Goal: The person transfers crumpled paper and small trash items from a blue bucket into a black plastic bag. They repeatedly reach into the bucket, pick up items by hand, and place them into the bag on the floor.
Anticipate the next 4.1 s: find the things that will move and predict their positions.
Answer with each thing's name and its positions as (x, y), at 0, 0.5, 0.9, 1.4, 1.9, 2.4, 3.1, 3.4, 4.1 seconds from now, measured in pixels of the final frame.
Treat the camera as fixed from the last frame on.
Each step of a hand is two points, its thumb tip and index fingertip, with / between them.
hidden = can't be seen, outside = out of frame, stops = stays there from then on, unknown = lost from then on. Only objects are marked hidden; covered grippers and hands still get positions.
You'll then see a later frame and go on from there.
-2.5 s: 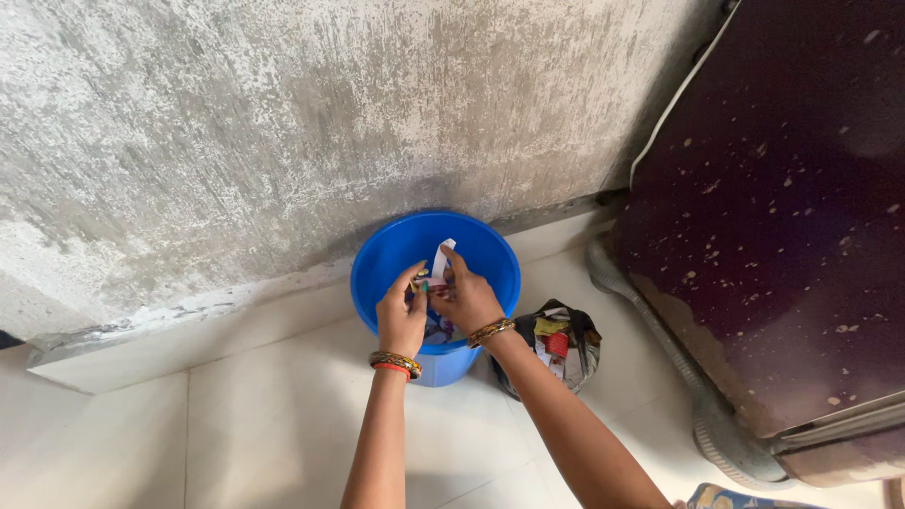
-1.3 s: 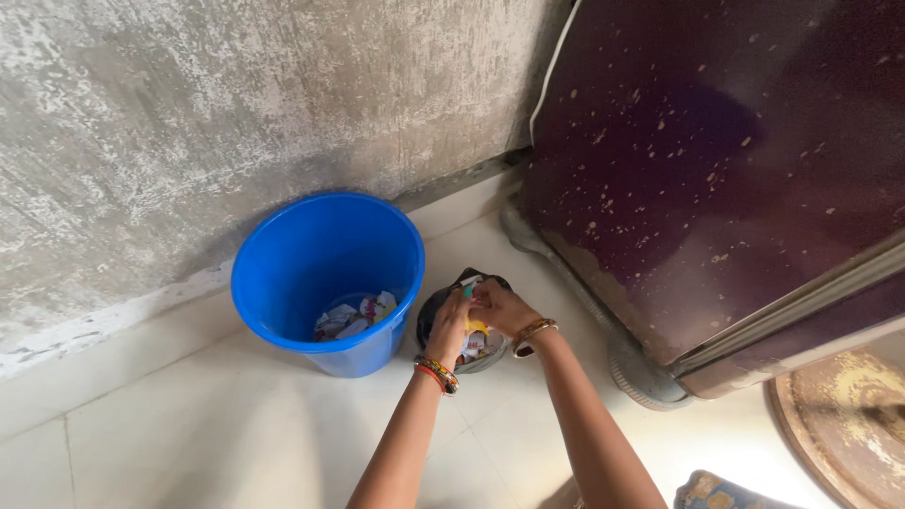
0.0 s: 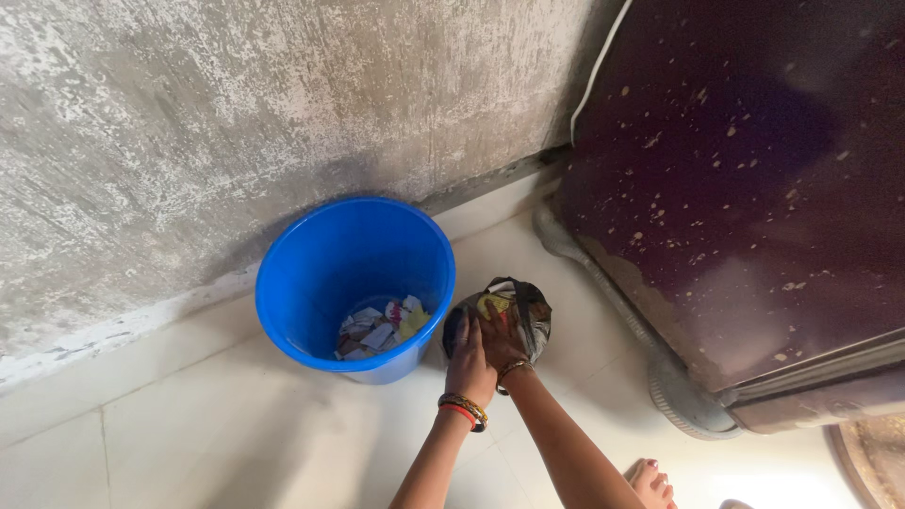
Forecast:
blue plastic bucket: (356, 287) (356, 287) (356, 287) (383, 305) (414, 342) (430, 345) (394, 300) (383, 284) (367, 275)
handful of yellow and white paper scraps: hidden hidden hidden (394, 349) (421, 327) (423, 321) (384, 299) (365, 283) (432, 303)
left hand: (480, 360)/(472, 318) (489, 372)/(480, 325) (476, 335)/(478, 289) (473, 364)/(464, 339) (487, 422)/(484, 378) (495, 441)/(488, 393) (439, 387)/(444, 374) (411, 355)/(414, 342) (417, 294)/(422, 272)
right hand: (476, 343)/(473, 315) (483, 352)/(479, 320) (493, 327)/(491, 296) (399, 293)/(392, 269) (424, 334)/(418, 313) (412, 347)/(413, 315) (388, 317)/(388, 313) (371, 298)/(355, 294) (440, 314)/(420, 311)

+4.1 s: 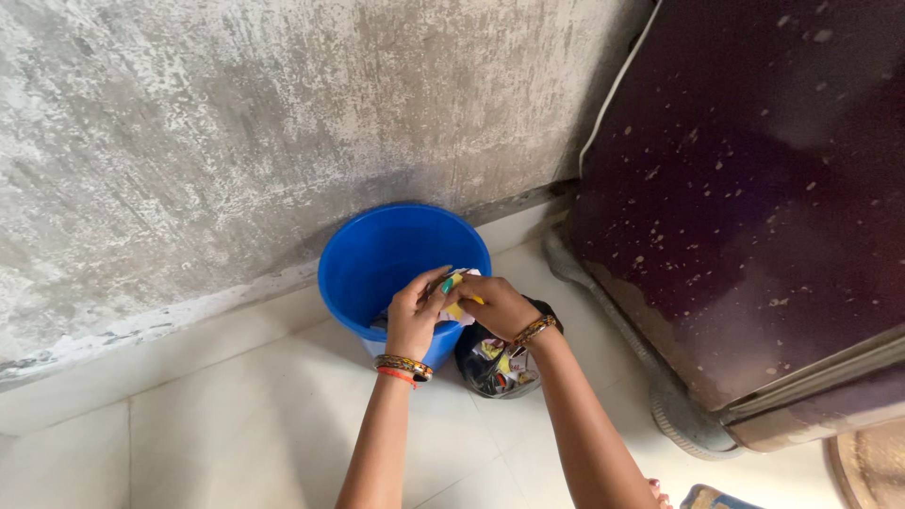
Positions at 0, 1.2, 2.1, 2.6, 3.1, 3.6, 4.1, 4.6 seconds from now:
handful of yellow and white paper scraps: (457, 294) (511, 318) (517, 331) (508, 320) (503, 328) (506, 324) hidden hidden
left hand: (444, 286)/(449, 269) (505, 316)/(510, 295) (510, 343)/(515, 300) (528, 344)/(524, 312) (532, 359)/(529, 338) (533, 357)/(527, 326) (520, 324)/(524, 306) (468, 331)/(458, 328)
right hand: (464, 303)/(447, 301) (497, 321)/(496, 306) (530, 334)/(525, 315) (533, 330)/(533, 319) (542, 330)/(537, 332) (544, 333)/(539, 323) (527, 312)/(528, 295) (448, 294)/(443, 276)

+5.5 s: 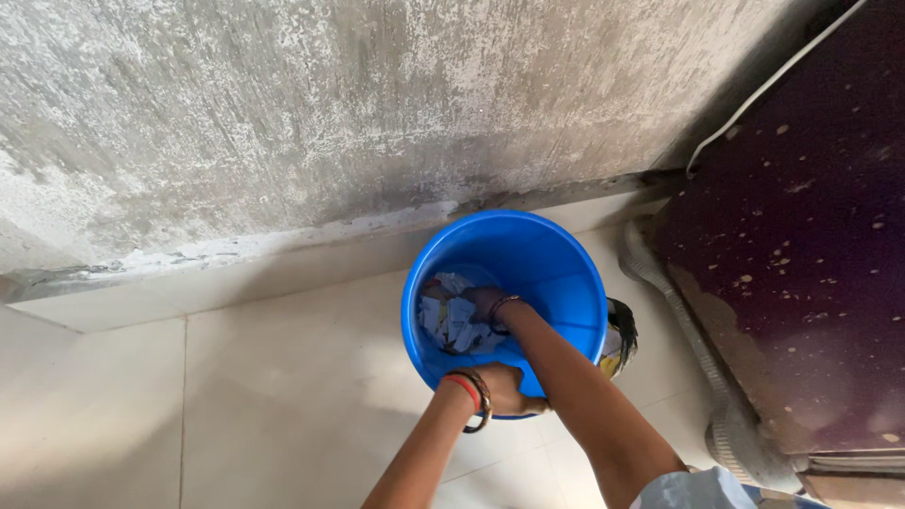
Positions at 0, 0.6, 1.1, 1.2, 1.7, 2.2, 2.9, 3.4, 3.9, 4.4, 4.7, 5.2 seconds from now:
blue plastic bucket: (503, 314) (509, 330) (510, 335) (509, 333) (512, 330) (508, 321) (486, 282) (486, 255) stops
wad of crumpled white paper: (458, 317) (460, 312) (464, 316) (462, 316) (466, 310) (471, 299) (476, 272) (480, 275) (488, 274) (498, 266) (495, 263) (496, 246)
left hand: (543, 409)/(507, 398) (465, 342)/(472, 315) (463, 340)/(472, 317) (464, 338)/(474, 314) (472, 337)/(480, 314) (467, 322)/(477, 299) (471, 300)/(462, 244) (471, 282)/(475, 250) (464, 270)/(469, 258) (475, 271)/(476, 253) (478, 267)/(481, 249) (490, 246)/(491, 230)
right hand: (472, 322)/(461, 301) (463, 331)/(460, 313) (458, 331)/(462, 323) (461, 332)/(465, 327) (480, 351)/(477, 343) (483, 344)/(475, 330) (471, 273)/(470, 263) (479, 274)/(477, 258) (493, 271)/(495, 249) (500, 254)/(498, 236) (499, 257)/(496, 231) (499, 239)/(516, 220)

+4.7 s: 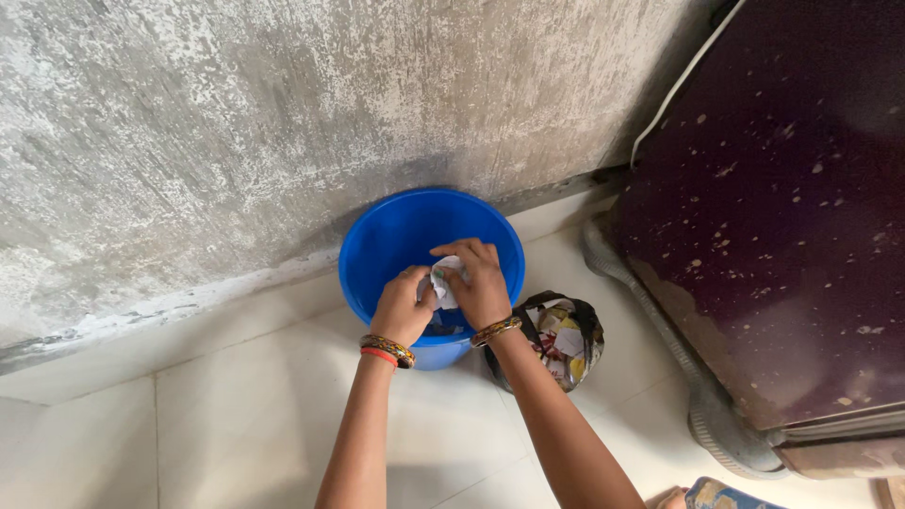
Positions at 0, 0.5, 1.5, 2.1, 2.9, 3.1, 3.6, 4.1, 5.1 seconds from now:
blue plastic bucket: (431, 276) (431, 276) (431, 276) (431, 276) (431, 276) (431, 276) (431, 276) (431, 276) (454, 318)
wad of crumpled white paper: (445, 281) (443, 265) (568, 326) (533, 330) (544, 326) (543, 325) (542, 326) hidden hidden
left hand: (431, 287)/(432, 269) (435, 265)/(436, 250) (562, 351)/(560, 312) (518, 343)/(509, 308) (508, 349)/(508, 312) (510, 351)/(510, 313) (512, 358)/(509, 322) (532, 336)/(543, 299) (479, 375)/(479, 373)
right hand: (447, 275)/(439, 250) (443, 258)/(458, 238) (571, 325)/(587, 306) (548, 331)/(549, 312) (526, 350)/(521, 316) (521, 350)/(517, 317) (521, 349)/(518, 321) (548, 324)/(547, 302) (462, 328)/(458, 310)

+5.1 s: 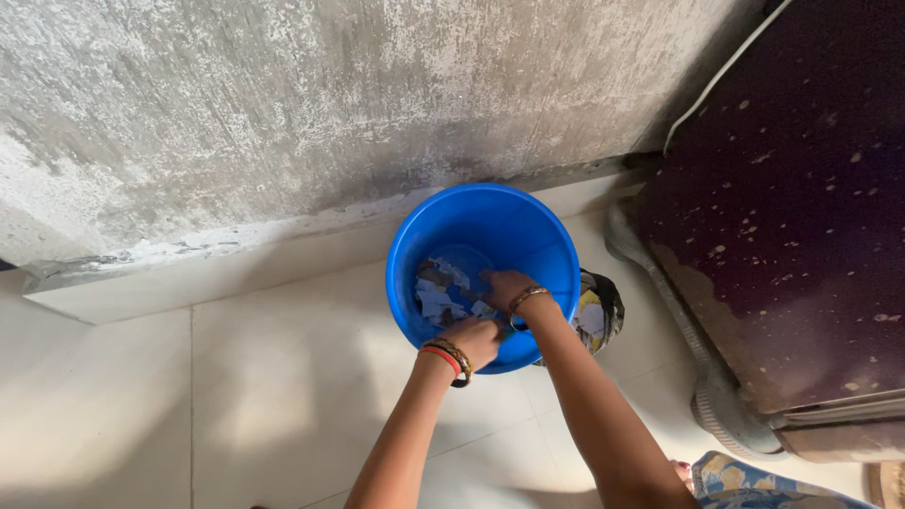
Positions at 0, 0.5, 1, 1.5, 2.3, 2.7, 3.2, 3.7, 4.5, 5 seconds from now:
blue plastic bucket: (482, 279) (491, 281) (488, 307) (479, 311) (469, 270) (470, 232) stops
handful of torn white paper strips: (443, 294) (456, 299) (468, 304) (478, 308) (446, 246) (452, 234) (468, 227) (579, 262) (565, 300) (563, 292)
left hand: (500, 335)/(499, 334) (447, 270)/(439, 235) (448, 265)/(455, 230) (443, 260)/(456, 231) (435, 253)/(422, 224) (446, 246)/(425, 214) (458, 232)/(447, 200) (571, 263)/(572, 253) (547, 309)/(553, 277) (552, 332)/(561, 307)
right hand: (483, 292)/(480, 276) (464, 319)/(463, 309) (427, 311)/(426, 293) (416, 316)/(411, 301) (450, 242)/(447, 229) (456, 231)/(456, 214) (477, 226)/(475, 203) (582, 259)/(584, 237) (571, 313)/(578, 286) (567, 312)/(577, 298)

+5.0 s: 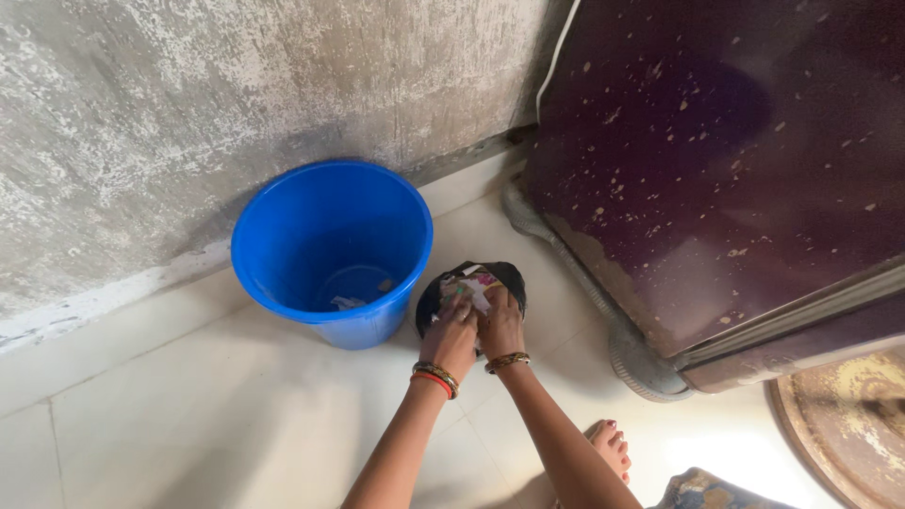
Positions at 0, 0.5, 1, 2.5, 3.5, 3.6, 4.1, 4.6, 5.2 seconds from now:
blue plastic bucket: (334, 252) (334, 252) (334, 252) (334, 252) (334, 252) (337, 270) (360, 314) (373, 331) (376, 326)
small bunch of crumpled white scraps: (346, 303) (346, 303) (346, 303) (346, 303) (346, 303) (346, 303) (346, 303) (346, 344) (341, 341)
left hand: (466, 336)/(471, 308) (464, 335)/(466, 306) (488, 326)/(482, 298) (498, 325)/(485, 279) (410, 290)/(410, 284) (418, 305)/(416, 301) (452, 390)/(438, 345) (465, 412)/(457, 367) (458, 407)/(451, 366)
right hand: (481, 311)/(488, 295) (486, 314)/(474, 297) (497, 301)/(497, 284) (507, 311)/(508, 292) (404, 268)/(398, 249) (385, 263)/(379, 247) (384, 319)/(384, 295) (371, 330)/(348, 310) (371, 330)/(369, 328)

